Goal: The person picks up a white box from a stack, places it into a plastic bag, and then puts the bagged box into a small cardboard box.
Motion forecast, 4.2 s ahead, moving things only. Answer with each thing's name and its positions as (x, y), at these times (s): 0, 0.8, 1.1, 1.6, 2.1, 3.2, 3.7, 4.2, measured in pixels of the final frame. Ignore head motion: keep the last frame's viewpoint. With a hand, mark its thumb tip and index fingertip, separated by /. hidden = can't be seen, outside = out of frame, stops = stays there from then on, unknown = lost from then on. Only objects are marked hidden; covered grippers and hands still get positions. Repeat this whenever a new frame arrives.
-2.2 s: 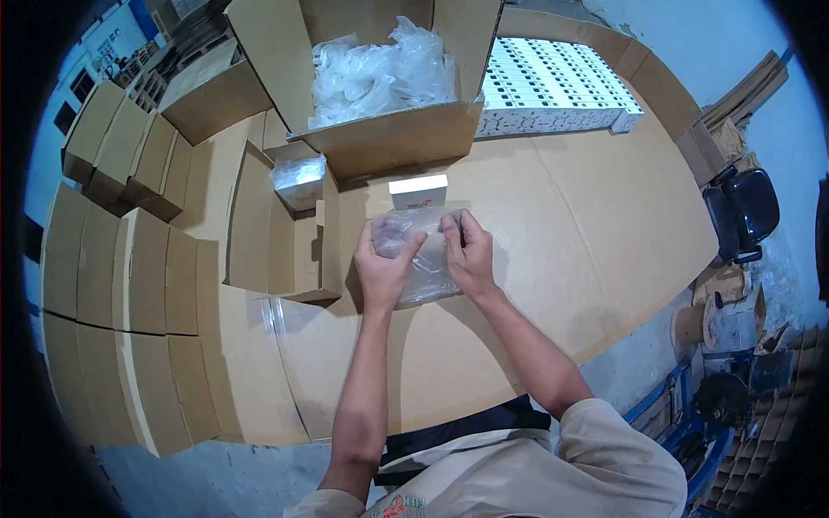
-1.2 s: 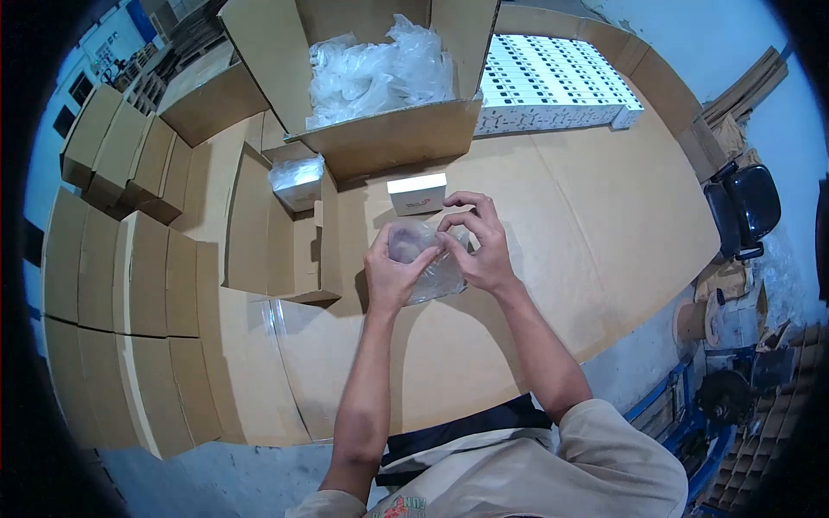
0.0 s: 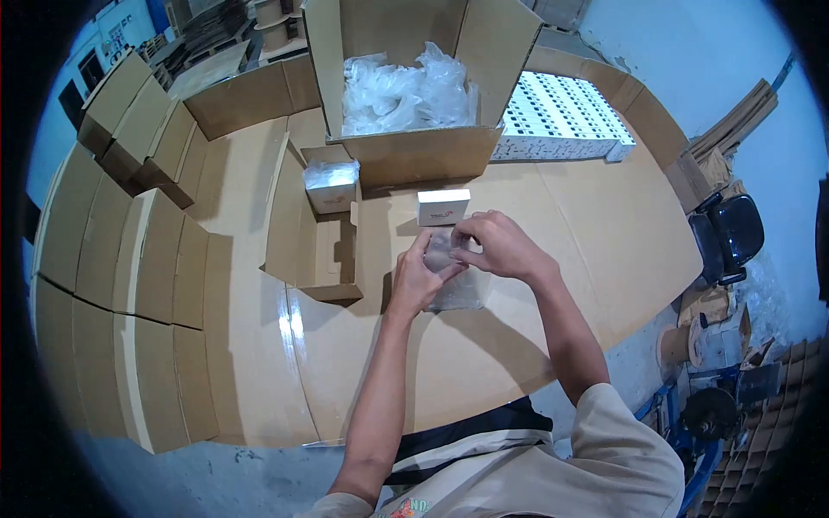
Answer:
small white box with logo: (443, 207) (443, 207) (443, 207) (445, 200) (485, 174) (459, 212) (461, 222) (442, 223)
clear plastic bag: (451, 272) (446, 264) (446, 248) (445, 249) (444, 250) (442, 257) (449, 257) (441, 247)
left hand: (467, 265)/(447, 237) (457, 270)/(444, 264) (452, 264)/(442, 253) (453, 264)/(443, 253) (451, 264)/(436, 254) (449, 266)/(435, 246) (451, 258)/(437, 235) (419, 230)/(418, 227)
right hand: (458, 257)/(459, 237) (442, 227)/(439, 221) (495, 196)/(487, 182) (465, 210)/(466, 189) (499, 199)/(506, 187) (485, 212)/(490, 197) (483, 214)/(485, 198) (464, 236)/(466, 198)

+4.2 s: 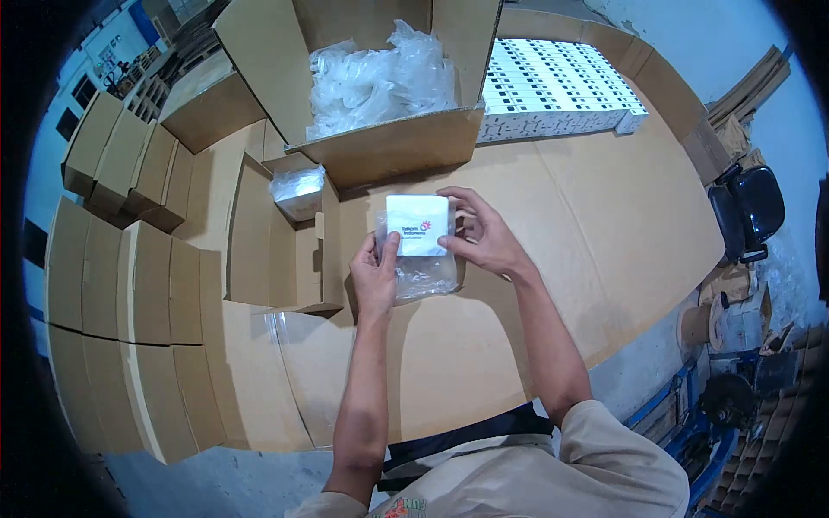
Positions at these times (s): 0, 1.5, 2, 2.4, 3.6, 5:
small white box with logo: (417, 225) (415, 242) (410, 233) (414, 239) (414, 237) (423, 240)
clear plastic bag: (418, 253) (414, 238) (409, 231) (412, 237) (411, 234) (421, 240)
left hand: (394, 234)/(396, 229) (368, 232)/(385, 217) (367, 227)/(378, 211) (395, 237)/(395, 227) (384, 223)/(382, 233) (415, 242)/(411, 226)
right hand: (441, 240)/(441, 195) (441, 219)/(441, 199) (428, 232)/(427, 195) (432, 233)/(429, 224) (434, 245)/(425, 232) (439, 240)/(432, 221)

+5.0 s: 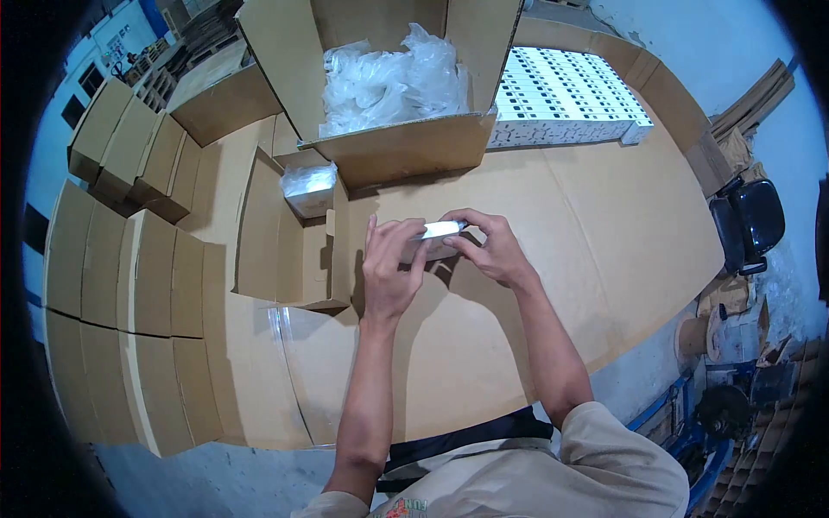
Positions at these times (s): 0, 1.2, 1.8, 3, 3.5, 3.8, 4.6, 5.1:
small white box with logo: (434, 241) (426, 219) (309, 181) (304, 208) (307, 199) stops
clear plastic bag: (431, 241) (422, 218) (307, 182) (304, 205) (307, 197) stops
left hand: (425, 242)/(423, 226) (426, 311)/(392, 268) (418, 381)/(398, 343) (415, 379)/(400, 345) (420, 370)/(404, 334) (439, 312)/(429, 274) (456, 238)/(446, 206) (455, 235)/(445, 204)
right hand: (449, 242)/(443, 222) (452, 225)/(451, 207) (348, 191)/(343, 171) (327, 201)/(320, 195) (368, 192)/(340, 173) (515, 186)/(501, 159) (639, 146)/(649, 123) (647, 142)/(653, 126)

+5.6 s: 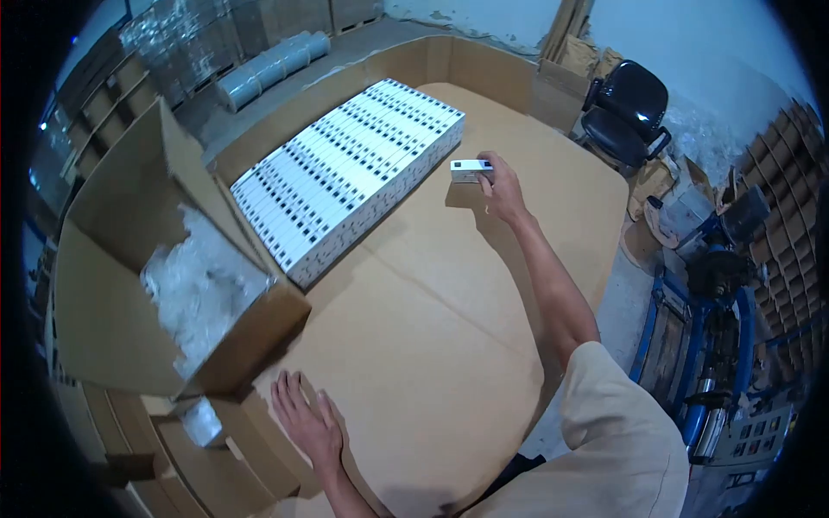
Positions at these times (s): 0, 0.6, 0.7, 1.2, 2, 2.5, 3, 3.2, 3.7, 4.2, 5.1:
small white box with logo: (470, 171) (341, 314) (324, 334) (279, 386) (284, 383) (286, 386) (281, 391) stops
left hand: (318, 396)/(297, 377) (302, 404)/(282, 385) (289, 403)/(272, 385) (263, 401)/(264, 388) (284, 404)/(265, 386) (285, 404)/(272, 390) (279, 418)/(240, 394) (260, 422)/(243, 406) (254, 318)/(257, 302) (211, 279)/(215, 272) (204, 264)/(204, 277)
right hand: (479, 176)/(480, 159) (351, 316)/(351, 298) (333, 337)/(332, 319) (296, 392)/(288, 378) (310, 383)/(293, 354) (312, 383)/(294, 356) (324, 381)/(295, 350) (329, 370)/(305, 341) (325, 367)/(305, 345) stops

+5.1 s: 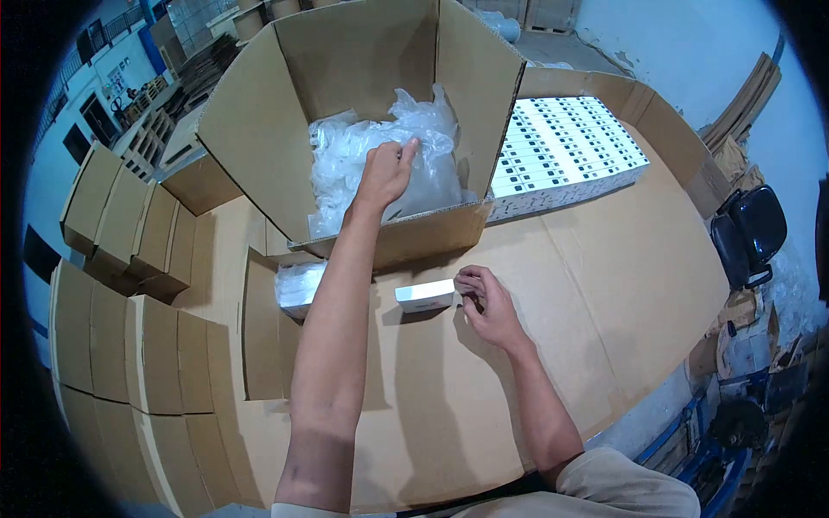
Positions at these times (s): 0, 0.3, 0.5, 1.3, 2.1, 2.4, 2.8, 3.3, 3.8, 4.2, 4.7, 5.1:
clear plastic bag: (417, 168) (399, 131) (377, 118) (422, 326) (433, 337) (439, 322) (447, 316) (441, 326) (439, 355) (438, 357) (441, 363) (430, 361)
left hand: (416, 148)/(401, 159) (402, 129)/(384, 132) (392, 120)/(385, 121) (431, 343)/(421, 325) (404, 338)/(385, 318) (426, 342)/(427, 335) (425, 341)/(421, 338) (432, 352)/(430, 341) (410, 338)/(413, 339) (400, 333)/(406, 344) (401, 338)/(405, 353) (386, 338)/(392, 348)
right hand: (469, 300)/(465, 273) (469, 300)/(465, 273) (470, 300)/(467, 274) (476, 328)/(472, 319) (464, 345)/(467, 358) (472, 334)/(463, 351) (460, 347)/(457, 339) (473, 340)/(467, 341) (446, 356)/(453, 340) (467, 328)/(461, 340) (472, 323)/(461, 337) (462, 332)/(461, 340)

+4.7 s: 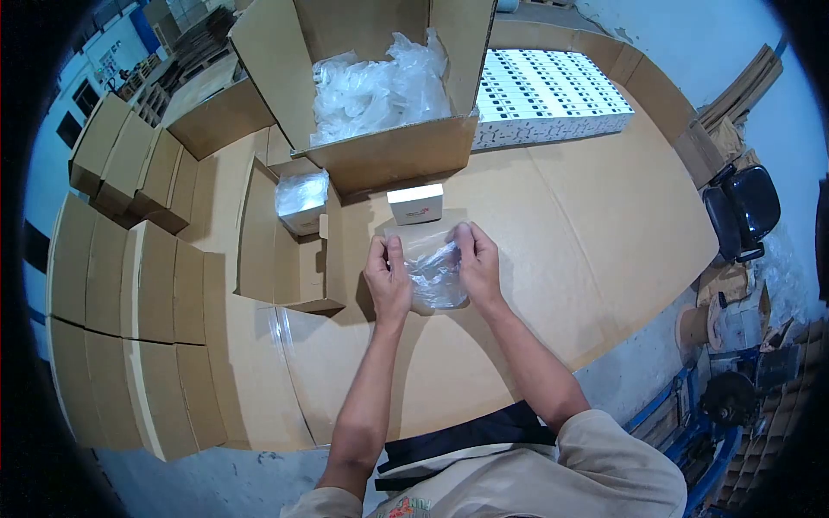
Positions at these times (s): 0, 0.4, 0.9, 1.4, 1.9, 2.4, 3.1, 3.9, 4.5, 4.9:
left hand: (392, 236)/(396, 256) (377, 237)/(383, 251) (436, 261)/(408, 243) (442, 266)/(420, 249) (434, 260)/(411, 244) (426, 263)/(413, 239) (432, 260)/(413, 226) (437, 272)/(427, 259) (432, 264)/(416, 251) (432, 264)/(415, 251)
right hand: (460, 224)/(450, 242) (450, 232)/(450, 245) (464, 219)/(463, 221) (439, 259)/(440, 238) (439, 261)/(442, 253) (433, 263)/(430, 252) (423, 261)/(420, 243) (407, 252)/(406, 242) (459, 197)/(455, 174) (434, 209)/(432, 184)

